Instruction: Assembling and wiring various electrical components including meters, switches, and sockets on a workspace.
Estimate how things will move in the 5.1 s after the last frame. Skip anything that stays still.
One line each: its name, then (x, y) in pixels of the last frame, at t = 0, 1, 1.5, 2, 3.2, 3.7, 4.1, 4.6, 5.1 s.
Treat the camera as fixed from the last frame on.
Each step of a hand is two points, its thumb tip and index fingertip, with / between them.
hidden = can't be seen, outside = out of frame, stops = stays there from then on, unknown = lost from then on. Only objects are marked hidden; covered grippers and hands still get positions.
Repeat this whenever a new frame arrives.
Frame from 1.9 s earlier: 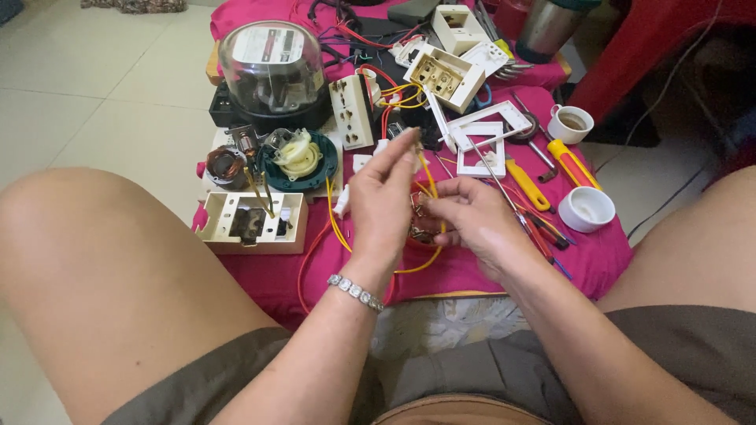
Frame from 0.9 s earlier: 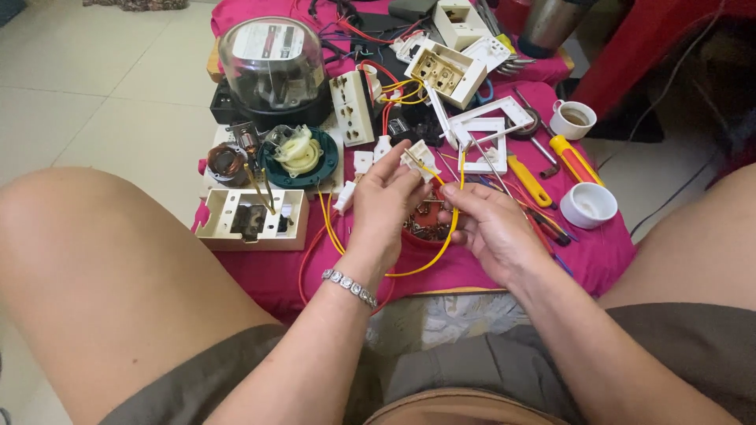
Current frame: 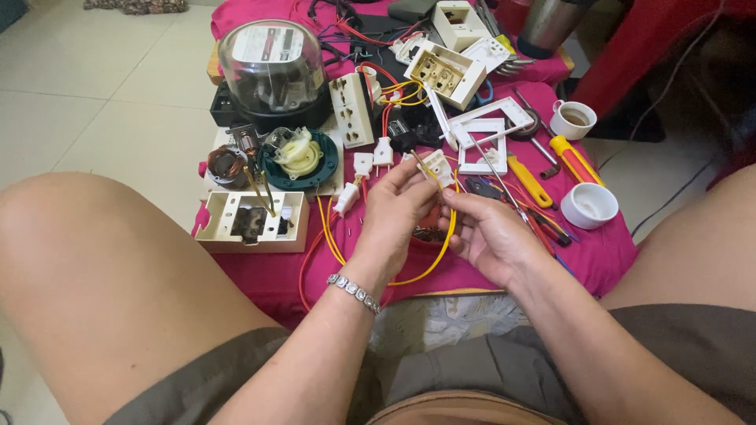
white two-pin plug body: (435, 169) (431, 171) (442, 170) (440, 172) (428, 183) (431, 184) (430, 189) stops
pair of yellow wires with metal pins: (430, 269) (432, 269) (437, 270) (437, 273) (437, 274) (449, 276) stops
left hand: (435, 185)/(424, 158) (425, 169)/(421, 167) (439, 175)/(435, 164) (441, 174)/(435, 157) (421, 175)/(413, 162) (426, 178)/(421, 167) (430, 173)/(422, 167) stops
right hand: (445, 193)/(449, 200) (443, 193)/(446, 189) (448, 188)/(449, 184) (444, 188)/(446, 187) (445, 193)/(447, 197) (445, 197)/(449, 202) (443, 201)/(445, 207) stops

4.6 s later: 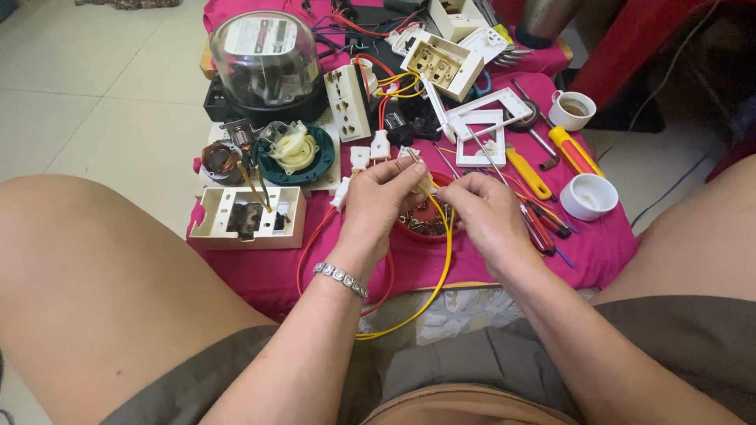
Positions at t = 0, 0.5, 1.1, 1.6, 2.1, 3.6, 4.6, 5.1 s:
pair of yellow wires with metal pins: (446, 270) (444, 268) (447, 266) (446, 269) (445, 270) (453, 272) (434, 273) (429, 274)
right hand: (439, 195)/(442, 201) (434, 193)/(437, 199) (443, 187)/(444, 196) (436, 184)/(437, 194) (434, 192)/(441, 203) (443, 186)/(446, 201) (427, 191)/(431, 191) (421, 191)/(429, 190)

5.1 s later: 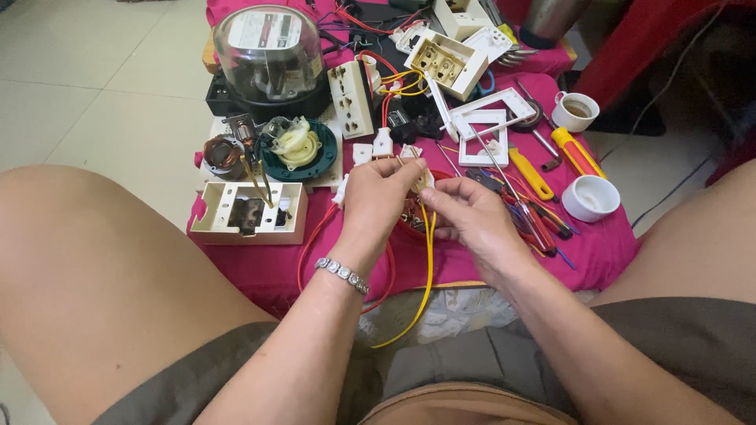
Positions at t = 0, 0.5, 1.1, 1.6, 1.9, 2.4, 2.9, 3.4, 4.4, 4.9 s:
white two-pin plug body: (423, 183) (420, 180) (423, 179) (426, 183) (429, 184) (430, 188) (383, 190) (381, 191) (384, 191) (391, 188)
pair of yellow wires with metal pins: (430, 274) (429, 272) (439, 268) (442, 266) (445, 268) (446, 270) (426, 271) (426, 269) stops
left hand: (424, 166)/(418, 167) (422, 162)/(417, 165) (418, 162)/(416, 164) (426, 166)/(419, 164) (429, 164)/(424, 165) (434, 174)/(423, 168) (384, 178)/(374, 175) (379, 177)/(371, 175) (383, 179)/(376, 176) (389, 177)/(382, 176)
right hand: (423, 191)/(430, 190) (424, 197)/(425, 190) (432, 175)/(426, 188) (427, 192)/(425, 194) (432, 191)/(428, 195) (429, 193)/(427, 196) (459, 190)/(455, 181) (453, 189)/(433, 192) (419, 192)/(418, 192) (417, 188)/(411, 180)

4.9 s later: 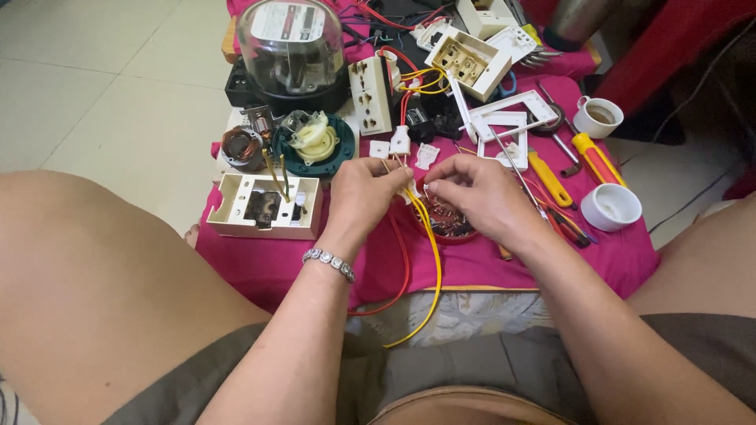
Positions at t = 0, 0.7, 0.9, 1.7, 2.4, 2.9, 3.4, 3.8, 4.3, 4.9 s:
white two-pin plug body: (409, 190) (419, 193) (418, 195) (424, 187) (431, 181) (417, 183) (394, 178) (394, 166) (414, 158) (447, 171)
white plug cover: (426, 156) (426, 156) (426, 156) (426, 156) (426, 156) (426, 156) (424, 152) (431, 141) (449, 143) (448, 168)
left hand: (408, 178)/(400, 177) (424, 178)/(418, 175) (422, 178)/(417, 175) (426, 178)/(422, 173) (436, 165)/(426, 163) (418, 162)/(409, 160) (402, 166)/(389, 162) (415, 178)/(391, 158) (433, 177)/(414, 154) (446, 192)/(441, 152)
right hand: (437, 192)/(430, 183) (428, 195)/(437, 176) (429, 197)/(435, 181) (428, 195)/(436, 180) (425, 187)/(425, 196) (421, 201)/(414, 190) (417, 161)/(434, 151) (442, 153)/(437, 138) (452, 162)/(456, 140) (458, 176)/(463, 162)

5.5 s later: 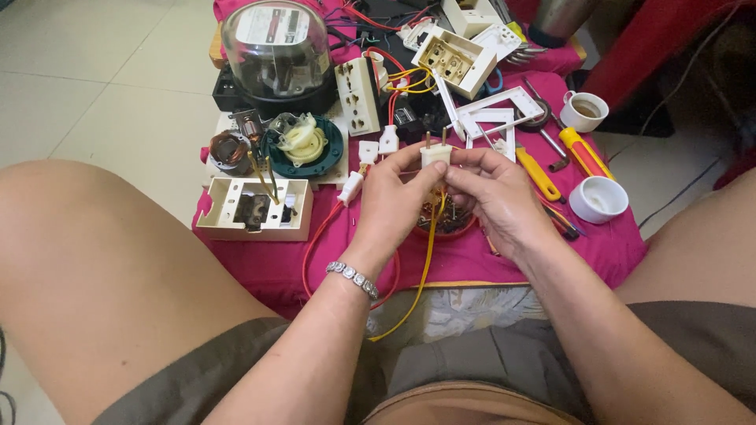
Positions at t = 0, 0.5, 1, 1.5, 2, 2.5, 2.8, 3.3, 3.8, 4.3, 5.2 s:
white two-pin plug body: (436, 163) (434, 164) (412, 162) (423, 160) (442, 167) (450, 159) (451, 158) (386, 153) (397, 162) (396, 162) (405, 161)
pair of yellow wires with metal pins: (426, 266) (431, 264) (425, 264) (423, 264) (428, 267) (435, 265) (417, 264) (395, 274) stops
white plug cover: (436, 158) (434, 159) (412, 158) (423, 156) (442, 161) (451, 159) (451, 158) (386, 152) (397, 160) (396, 160) (404, 158)
left hand: (439, 168)/(427, 147) (434, 167)/(424, 149) (411, 155)/(403, 151) (424, 158)/(416, 142) (443, 170)/(437, 146) (435, 162)/(465, 173) (440, 159)/(447, 161) (381, 161)/(378, 164) (395, 163)/(392, 168) (391, 164)/(388, 169) (402, 166)/(400, 167)
right hand: (442, 170)/(450, 157) (440, 173)/(445, 158) (420, 185)/(424, 183) (444, 161)/(441, 153) (451, 157)/(448, 147) (467, 141)/(460, 144) (456, 147)/(448, 145) (478, 184)/(470, 175) (444, 188)/(440, 183) (444, 185)/(442, 185) (420, 164)/(423, 157)

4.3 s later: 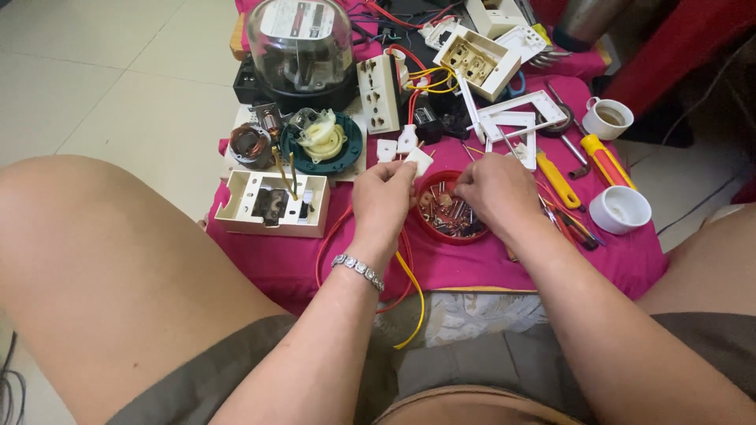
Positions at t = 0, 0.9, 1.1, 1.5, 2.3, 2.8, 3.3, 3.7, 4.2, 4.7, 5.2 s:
white two-pin plug body: (417, 163) (427, 163) (428, 161) (435, 160) (440, 160) (443, 158) (449, 166) (401, 147) (393, 152) (398, 153) (400, 153)
white plug cover: (418, 162) (427, 160) (428, 159) (435, 158) (440, 158) (443, 157) (449, 166) (401, 147) (393, 152) (398, 153) (400, 153)
left hand: (412, 166)/(408, 170) (425, 168)/(421, 169) (426, 170)/(423, 169) (428, 166)/(426, 164) (435, 168)/(434, 166) (439, 165)/(436, 163) (457, 188)/(451, 154) (398, 162)/(392, 160) stops
right hand: (463, 189)/(461, 188) (442, 166)/(445, 160) (439, 168)/(443, 159) (445, 155)/(459, 142) (442, 162)/(460, 141) (447, 161)/(460, 136) (459, 151)/(464, 141) (480, 164)/(483, 154) (471, 206)/(450, 204) (489, 197)/(469, 192) (485, 199)/(464, 198)

